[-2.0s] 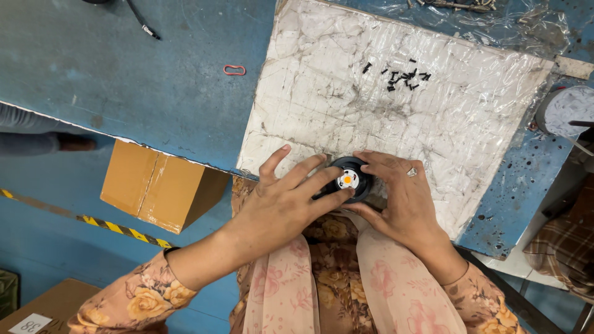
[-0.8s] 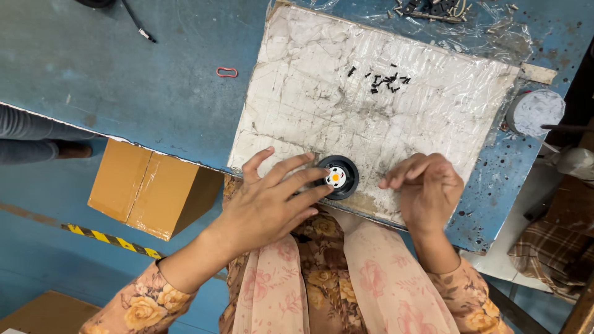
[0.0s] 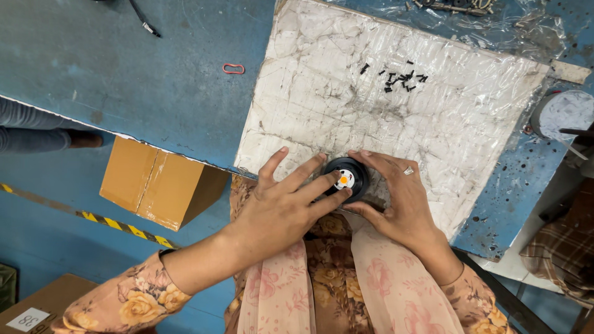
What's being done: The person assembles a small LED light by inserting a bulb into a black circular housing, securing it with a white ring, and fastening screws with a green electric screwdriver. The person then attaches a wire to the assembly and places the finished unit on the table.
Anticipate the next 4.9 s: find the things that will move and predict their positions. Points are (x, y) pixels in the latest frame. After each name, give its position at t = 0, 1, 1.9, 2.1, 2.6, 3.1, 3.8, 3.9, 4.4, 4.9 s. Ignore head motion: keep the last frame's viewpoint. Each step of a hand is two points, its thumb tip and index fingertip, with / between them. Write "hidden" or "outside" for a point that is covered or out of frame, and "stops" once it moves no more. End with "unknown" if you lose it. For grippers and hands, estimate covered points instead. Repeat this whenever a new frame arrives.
left hand: (314, 206)/(347, 192) (327, 201)/(333, 183) (316, 192)/(336, 176) (315, 191)/(337, 176) (338, 198)/(341, 181) (342, 184)/(342, 181) (334, 201)/(338, 183) (327, 209)/(335, 190) (320, 196)/(335, 190) (319, 197)/(336, 191)
right hand: (347, 206)/(366, 154) (350, 208)/(358, 188) (348, 210)/(354, 192) (348, 210)/(354, 193) (351, 206)/(369, 180) (351, 208)/(372, 175) (350, 209)/(366, 177) (351, 208)/(366, 181) (351, 202)/(358, 189) (349, 206)/(357, 190)

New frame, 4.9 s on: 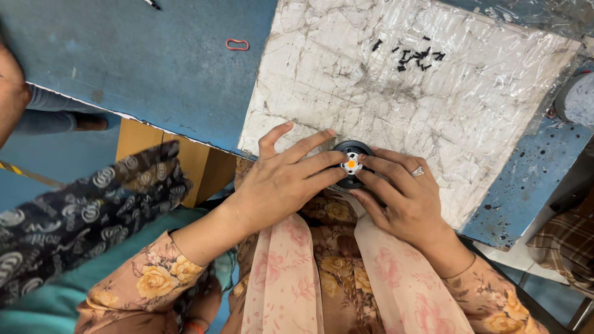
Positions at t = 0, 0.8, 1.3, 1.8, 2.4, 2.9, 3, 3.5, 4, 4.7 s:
left hand: (323, 180)/(341, 174) (325, 183)/(340, 172) (336, 187)/(345, 182) (331, 191)/(346, 178) (330, 198)/(350, 176) (324, 186)/(340, 165) (321, 191)/(338, 167) (321, 172)/(330, 173) stops

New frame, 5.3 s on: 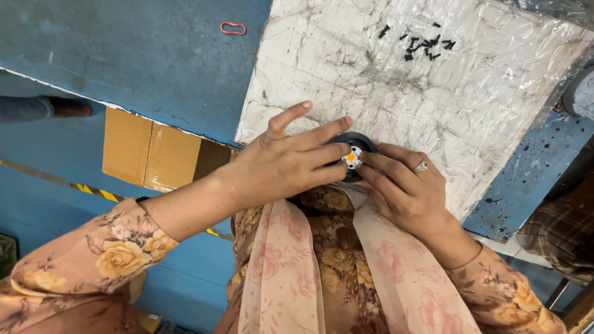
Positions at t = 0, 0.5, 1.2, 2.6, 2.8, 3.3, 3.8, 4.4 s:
left hand: (332, 164)/(334, 168) (322, 170)/(338, 167) (325, 168)/(343, 162) (322, 171)/(337, 166) (318, 175)/(336, 169) (307, 173)/(343, 168) (322, 174)/(339, 171) (319, 180)/(340, 171)

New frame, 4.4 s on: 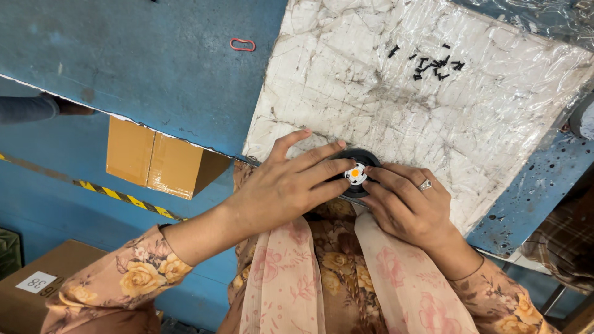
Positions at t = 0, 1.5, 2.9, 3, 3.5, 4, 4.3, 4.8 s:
left hand: (324, 190)/(344, 182) (319, 195)/(343, 185) (346, 167)/(347, 170) (353, 163)/(352, 166) (351, 156)/(348, 160) (336, 181)/(346, 179) (340, 169)/(346, 167) (353, 175)/(347, 162)
right hand: (369, 191)/(370, 181) (362, 191)/(364, 176) (382, 174)/(391, 157) (382, 173)/(392, 156) (382, 176)/(393, 159) (364, 192)/(379, 173) (364, 192)/(380, 168) (363, 193)/(377, 168)

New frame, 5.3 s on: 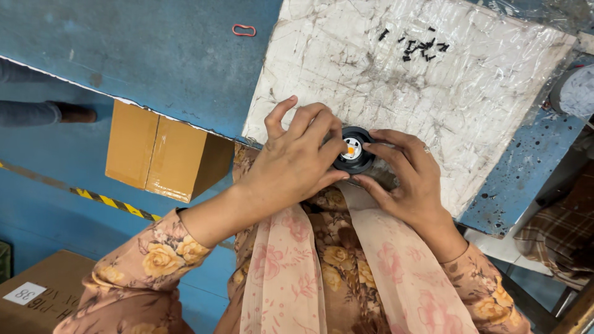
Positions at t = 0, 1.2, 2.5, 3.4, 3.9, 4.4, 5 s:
left hand: (343, 178)/(335, 150) (347, 154)/(342, 146) (333, 158)/(339, 147) stops
right hand: (355, 177)/(369, 145) (353, 174)/(369, 144) (358, 173)/(362, 156) (360, 176)/(364, 160) (361, 174)/(361, 158) (362, 177)/(360, 165) (370, 174)/(356, 164)

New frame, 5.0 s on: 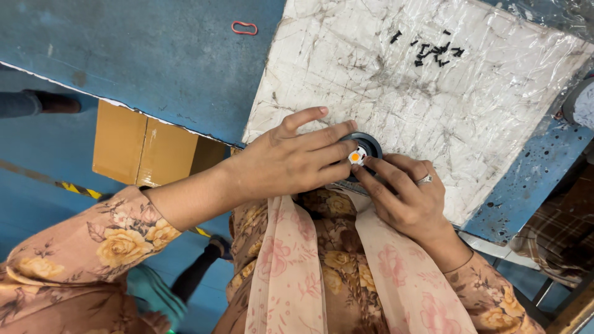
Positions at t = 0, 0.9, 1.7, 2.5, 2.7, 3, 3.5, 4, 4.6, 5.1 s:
black circular light housing: (358, 157) (358, 157) (359, 156) (361, 158) (356, 156) (358, 156) (352, 153) stops
white ring with yellow LED: (357, 157) (357, 158) (358, 156) (360, 158) (355, 156) (357, 156) (352, 152) stops
left hand: (331, 164)/(338, 164) (329, 163)/(346, 160) (327, 168)/(343, 162) (328, 170)/(346, 167) (319, 168)/(345, 163) (325, 168)/(352, 160) (320, 156)/(352, 151) (330, 142)/(344, 136) (341, 140)/(341, 118) (346, 139)/(342, 119)
right hand: (372, 177)/(358, 167) (366, 175)/(363, 167) (366, 176)/(367, 165) (366, 177)/(366, 166) (365, 178)/(365, 168) (364, 177)/(364, 167) (361, 176)/(360, 168) (354, 171)/(361, 161) (352, 169)/(360, 158) (359, 172)/(362, 162)

